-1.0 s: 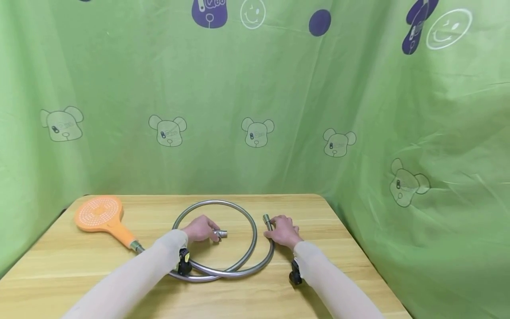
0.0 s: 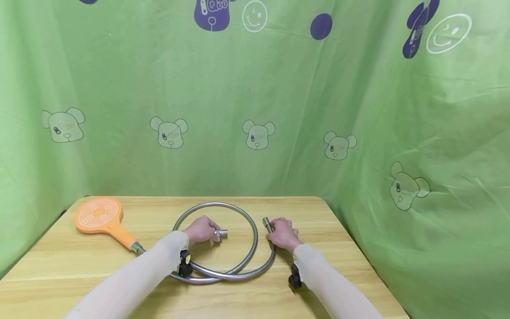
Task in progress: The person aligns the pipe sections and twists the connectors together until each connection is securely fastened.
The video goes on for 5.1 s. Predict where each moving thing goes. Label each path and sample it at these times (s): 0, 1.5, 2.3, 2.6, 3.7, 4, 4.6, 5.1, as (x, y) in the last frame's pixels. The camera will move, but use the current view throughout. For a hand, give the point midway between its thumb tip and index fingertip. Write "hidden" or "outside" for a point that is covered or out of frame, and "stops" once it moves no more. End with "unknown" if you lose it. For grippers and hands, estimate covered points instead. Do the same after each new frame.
small chrome pipe connector: (221, 233) (218, 228) (217, 225) (216, 222) (216, 218) stops
left hand: (233, 236) (231, 231) (231, 226) (229, 224) (230, 218) stops
right hand: (280, 229) (276, 219) (268, 214) (264, 214) (251, 213) (248, 213) (243, 215) (242, 217)

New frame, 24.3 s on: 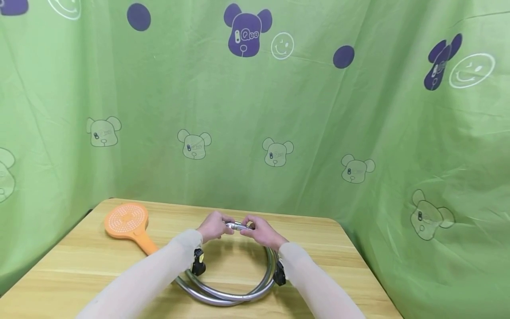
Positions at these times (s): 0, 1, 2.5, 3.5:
small chrome pipe connector: (230, 225) (231, 225) (239, 218) (257, 220)
right hand: (253, 229) (254, 229) (261, 225) (277, 229)

